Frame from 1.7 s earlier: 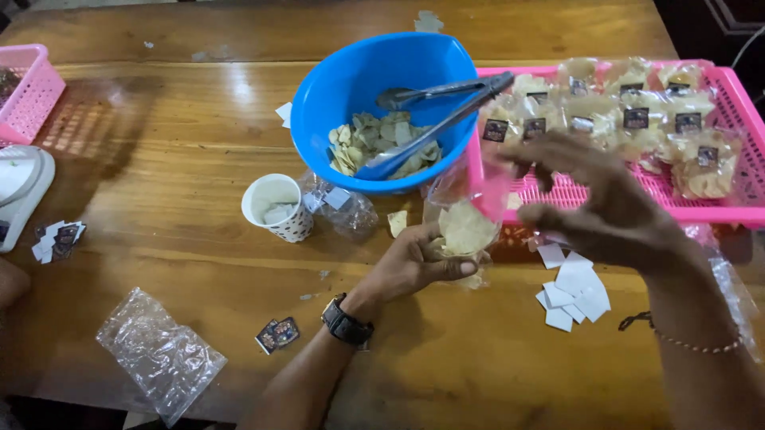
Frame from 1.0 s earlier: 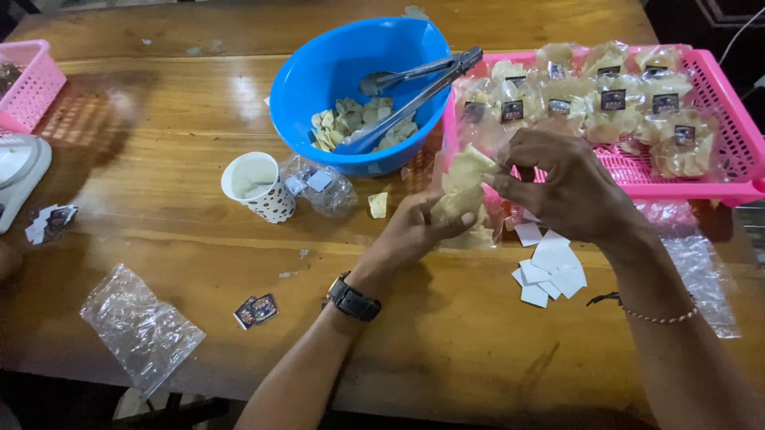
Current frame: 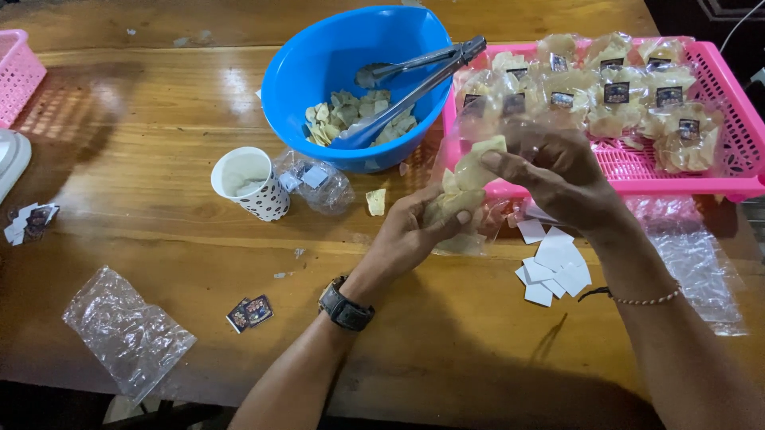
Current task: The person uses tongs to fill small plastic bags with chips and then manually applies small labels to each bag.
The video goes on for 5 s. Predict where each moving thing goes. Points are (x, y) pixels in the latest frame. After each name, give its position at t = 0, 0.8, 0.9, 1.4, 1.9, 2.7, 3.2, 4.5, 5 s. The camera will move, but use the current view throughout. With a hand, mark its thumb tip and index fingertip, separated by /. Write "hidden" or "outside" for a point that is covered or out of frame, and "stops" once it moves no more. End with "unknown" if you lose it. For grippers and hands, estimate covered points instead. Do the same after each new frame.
clear plastic bag of chips: (469, 185) (473, 185) (474, 186) (475, 191) (491, 215) (461, 211) (460, 208) (477, 209) (475, 209)
left hand: (469, 215)/(475, 199) (465, 207)/(467, 192) (466, 207)/(466, 195) (464, 211)/(469, 199) (467, 221)/(474, 199) (446, 200)/(444, 196) (468, 229)/(460, 188) (479, 240)/(469, 205) (479, 240)/(471, 200)
right hand: (492, 163)/(485, 172) (493, 151)/(487, 161) (492, 155)/(488, 168) (500, 154)/(497, 170) (486, 156)/(490, 185) (491, 174)/(493, 178) (494, 169)/(496, 172) (493, 181)/(505, 154) (494, 181)/(499, 176)

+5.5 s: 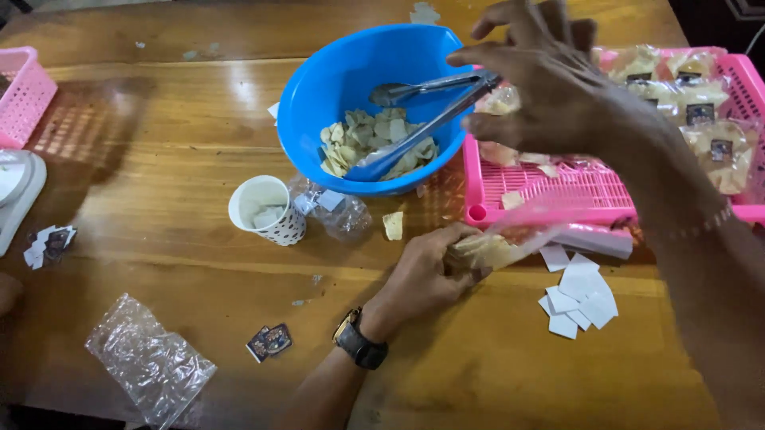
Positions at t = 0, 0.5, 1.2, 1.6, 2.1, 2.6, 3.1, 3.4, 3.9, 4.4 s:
clear plastic bag of chips: (502, 242) (506, 251) (506, 247) (503, 247) (495, 260) (482, 240) stops
metal tongs: (430, 112) (408, 127) (411, 90) (408, 110) (409, 118) (415, 111) (435, 108) (434, 111) (429, 97) (422, 106)
left hand: (493, 268)/(486, 239) (489, 276)/(491, 252) (485, 276)/(488, 247) (484, 274)/(486, 242) (465, 294)/(468, 269) (460, 275)/(466, 245) (460, 274)/(463, 247) (461, 276)/(461, 256) stops
right hand: (475, 133)/(459, 62) (416, 154)/(440, 101) (419, 109)/(462, 102) (427, 124)/(440, 82) (456, 122)/(414, 111) (447, 124)/(430, 91) (448, 115)/(462, 82) (447, 117)/(465, 91) (424, 107)/(476, 87) (417, 112)/(444, 86)

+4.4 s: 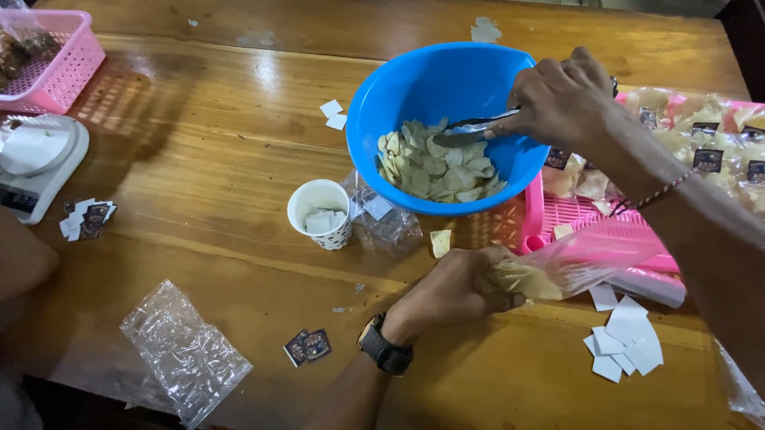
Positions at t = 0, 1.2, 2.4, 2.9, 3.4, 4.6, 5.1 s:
clear plastic bag of chips: (545, 271) (537, 262) (514, 244) (513, 246) (522, 248) (530, 256) (545, 279)
metal tongs: (490, 124) (507, 117) (689, 170) (671, 195) (671, 163) (518, 152) (518, 152)
left hand: (524, 303)/(525, 282) (517, 292)/(515, 276) (515, 275)/(514, 242) (512, 276)/(513, 246) (505, 280)/(518, 244) (528, 288)/(514, 287) (538, 318)/(543, 291)
right hand: (484, 129)/(511, 106) (508, 127)/(533, 97) (746, 206)/(749, 155) (708, 238)/(704, 163) (716, 206)/(696, 184) (639, 130)/(636, 109) (566, 215)/(561, 210)

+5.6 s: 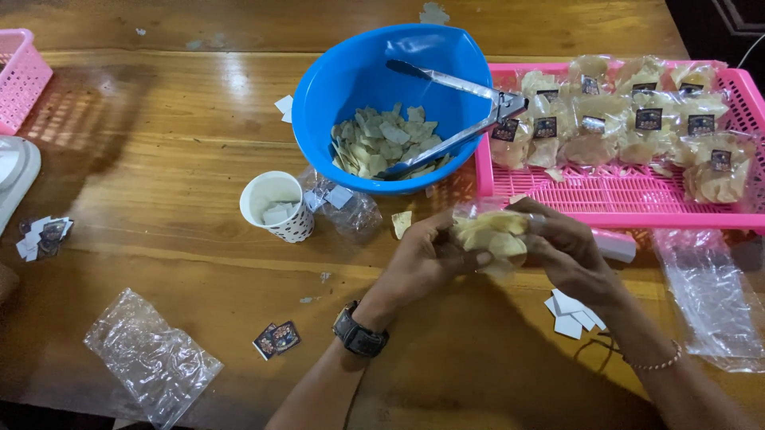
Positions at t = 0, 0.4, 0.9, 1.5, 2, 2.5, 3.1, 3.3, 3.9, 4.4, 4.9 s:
clear plastic bag of chips: (493, 236) (499, 238) (500, 264) (494, 273) (491, 290) (490, 294) (494, 303) (502, 311) stops
small dark printed label: hidden hidden (291, 335) (291, 335) (291, 335) (291, 335) (291, 335) (291, 335) hidden hidden (516, 233)
left hand: (502, 258)/(490, 230) (508, 265)/(491, 213) (484, 229)/(482, 224) (485, 246)/(475, 225) (483, 257)/(470, 234) (474, 251)/(466, 226) (401, 257)/(403, 231) (356, 331)/(359, 321) outside (423, 346)/(457, 324) (509, 259)/(533, 265)
right hand: (522, 244)/(498, 230) (503, 258)/(496, 247) (497, 269)/(495, 273) (492, 270)/(491, 278) (505, 285)/(542, 309) (482, 314)/(467, 282) (507, 277)/(496, 246) (506, 278)/(497, 244) (517, 268)/(508, 240) (521, 259)/(509, 263) (536, 239)/(527, 262)

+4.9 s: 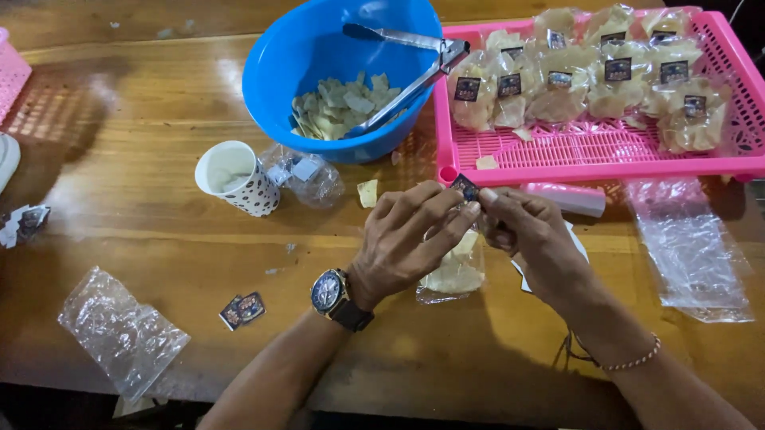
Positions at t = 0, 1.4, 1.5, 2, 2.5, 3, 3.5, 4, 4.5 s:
clear plastic bag of chips: (454, 265) (454, 265) (454, 265) (454, 265) (454, 265) (454, 265) (454, 265) (439, 261) (437, 260)
small dark printed label: (465, 188) (454, 205) (453, 203) (450, 207) (457, 218) (445, 228) (449, 232) (456, 243) (453, 242)
white label backing paper: hidden hidden hidden (450, 198) (456, 205) (450, 213) (417, 196) (450, 224) (445, 221)
left hand: (448, 207)/(472, 213) (452, 215)/(449, 215) (449, 213)/(448, 215) (448, 213)/(445, 214) (454, 209)/(460, 219) (444, 204)/(448, 227) (412, 187)/(411, 208) (424, 225)/(429, 221) (429, 221)/(431, 215)
right hand: (489, 195)/(482, 219) (469, 212)/(464, 188) (470, 212)/(464, 190) (469, 214)/(466, 199) (469, 214)/(471, 205) (457, 224)/(459, 216) (467, 238)/(467, 234) (464, 232)/(462, 232) (454, 232)/(453, 234)

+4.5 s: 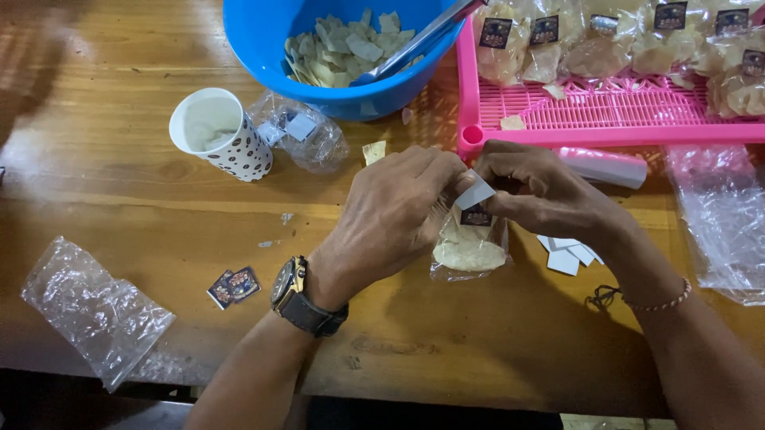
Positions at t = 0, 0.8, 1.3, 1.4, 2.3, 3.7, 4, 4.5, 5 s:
clear plastic bag of chips: (469, 239) (467, 241) (467, 242) (468, 242) (470, 240) (469, 231) (469, 231) (470, 231) (485, 195)
small dark printed label: (476, 216) (468, 220) (465, 216) (466, 217) (469, 219) (469, 223) (465, 216) (467, 224) (484, 196)
white label backing paper: (475, 192) (476, 195) (474, 196) (474, 196) (464, 202) (539, 221) (554, 230) hidden hidden
left hand: (454, 192)/(459, 185) (450, 194)/(460, 185) (457, 192)/(457, 189) (467, 192)/(455, 194) (463, 190)/(443, 206) (482, 205)/(448, 158) (469, 213)/(446, 156) (465, 221)/(467, 158) (480, 203)/(474, 142)
right hand: (481, 205)/(476, 207) (482, 219)/(481, 189) (459, 230)/(459, 204) (462, 231)/(465, 203) (469, 233)/(465, 202) (555, 226)/(558, 233) (561, 224)/(564, 215) (502, 223)/(510, 193) (492, 216)/(473, 188)

